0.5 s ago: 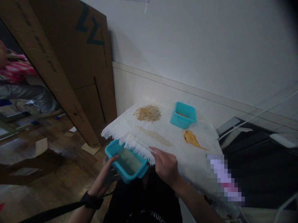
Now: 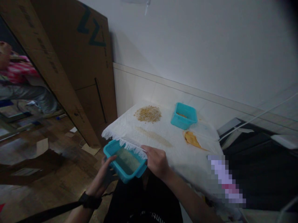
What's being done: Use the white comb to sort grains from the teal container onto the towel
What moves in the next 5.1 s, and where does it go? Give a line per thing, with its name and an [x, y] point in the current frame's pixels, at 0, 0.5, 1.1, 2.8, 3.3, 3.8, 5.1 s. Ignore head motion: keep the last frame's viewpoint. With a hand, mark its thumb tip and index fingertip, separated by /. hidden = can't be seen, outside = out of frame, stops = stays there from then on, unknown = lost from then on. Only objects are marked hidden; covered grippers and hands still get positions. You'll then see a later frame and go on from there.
large teal container of rice: [125, 160] [131, 166] [147, 178] hidden [148, 175] [149, 174] [145, 172]
white slotted plastic comb: [133, 147] [182, 146] [189, 157] [169, 145] [187, 155] [184, 168] [173, 153]
left hand: [118, 155]/[114, 153] [125, 158]/[119, 156] [139, 168]/[137, 164] unknown
right hand: [147, 152]/[139, 149] [191, 151]/[189, 149] [200, 162]/[194, 159] [174, 150]/[173, 153] [191, 159]/[187, 161] [191, 172]/[184, 172] [181, 158]/[174, 158]

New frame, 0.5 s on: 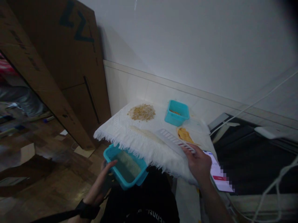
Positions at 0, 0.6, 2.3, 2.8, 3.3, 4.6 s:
large teal container of rice: [126, 167] [142, 177] hidden [143, 174] [144, 173] [141, 171]
white slotted plastic comb: [175, 142] [182, 153] [162, 143] [180, 151] [177, 164] [166, 150]
left hand: [118, 159]/[113, 157] [134, 168]/[132, 164] unknown
right hand: [183, 147]/[182, 146] [192, 157]/[187, 155] [168, 147]/[166, 151] [184, 155]/[180, 157] [184, 168]/[178, 168] [174, 154]/[168, 155]

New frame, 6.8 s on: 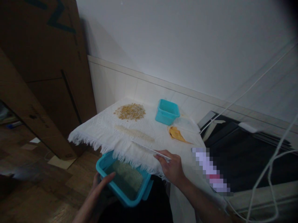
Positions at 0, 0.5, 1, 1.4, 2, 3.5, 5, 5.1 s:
white slotted plastic comb: [149, 151] [168, 162] [165, 164] [158, 176] [154, 170] [180, 149] [153, 143] [151, 143]
left hand: [117, 168]/[108, 166] [118, 169]/[108, 168] [118, 170]/[107, 167] [115, 169]/[106, 167] [111, 169]/[102, 166] [114, 174]/[103, 166] [114, 170]/[104, 166] [114, 170]/[104, 166]
right hand: [156, 153]/[150, 154] [173, 164]/[168, 165] [170, 168]/[163, 166] [167, 176]/[158, 172] [159, 170]/[153, 171] [182, 153]/[182, 156] [157, 145]/[156, 151] [155, 146]/[153, 151]

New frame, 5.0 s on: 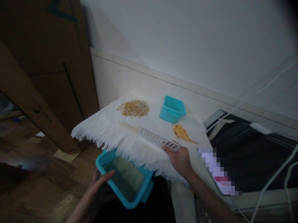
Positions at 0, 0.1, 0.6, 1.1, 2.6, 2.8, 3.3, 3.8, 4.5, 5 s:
large teal container of rice: [125, 177] [126, 177] [128, 179] [131, 179] [119, 173] [119, 174] [120, 175] [117, 173] [113, 172] [113, 172]
white slotted plastic comb: [158, 141] [156, 141] [158, 147] [173, 176] [153, 153] [142, 153] [177, 147] [168, 139] [145, 127] [136, 122]
left hand: [117, 168]/[107, 162] [118, 167]/[108, 163] [119, 168]/[111, 164] [123, 169]/[114, 164] [113, 167]/[103, 162] [113, 170]/[103, 162] [115, 172]/[104, 162] [113, 169]/[101, 161] [106, 165]/[98, 160] [106, 165]/[96, 162]
right hand: [163, 144]/[162, 150] [160, 144]/[158, 150] [164, 150]/[160, 152] [178, 180]/[170, 177] [158, 156]/[150, 155] [153, 155]/[143, 152] [180, 151]/[179, 155] [171, 142]/[170, 143] [148, 130]/[148, 131] [138, 127]/[139, 128]

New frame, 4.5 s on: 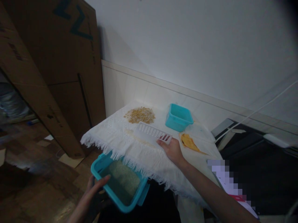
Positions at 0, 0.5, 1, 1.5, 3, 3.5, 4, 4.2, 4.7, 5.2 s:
large teal container of rice: [120, 181] [120, 182] [121, 182] hidden [128, 183] [124, 180] [123, 180] [120, 180] [118, 179] [116, 179]
white slotted plastic comb: [153, 135] [143, 130] [143, 140] [176, 155] [166, 183] [160, 158] [157, 164] [153, 156] [152, 154] [148, 171]
right hand: [155, 139]/[156, 140] [146, 135]/[146, 136] [147, 143]/[146, 146] [181, 158]/[178, 162] [174, 184]/[165, 180] [165, 161]/[159, 161] [162, 167]/[155, 166] [159, 160]/[154, 160] [158, 158]/[153, 159] [155, 172]/[148, 171]

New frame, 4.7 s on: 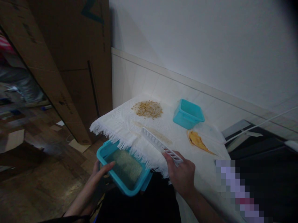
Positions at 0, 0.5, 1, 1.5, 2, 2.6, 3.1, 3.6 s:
large teal container of rice: [124, 167] [122, 167] [120, 164] [117, 162] [115, 162] [120, 164] [125, 168] hidden
white slotted plastic comb: [160, 147] [155, 163] [148, 144] [146, 133] [137, 145] [202, 152] [192, 147] [174, 137]
left hand: [117, 160]/[109, 155] [115, 159]/[107, 155] [115, 160]/[103, 154] [110, 157]/[102, 154] [108, 156]/[101, 153] [116, 161]/[107, 154] [123, 164]/[113, 156] unknown
right hand: [166, 152]/[160, 152] [163, 165]/[155, 163] [156, 148]/[149, 148] [151, 140]/[147, 140] [147, 150]/[138, 148] [203, 156]/[201, 160] [197, 151]/[195, 149] [178, 141]/[177, 142]

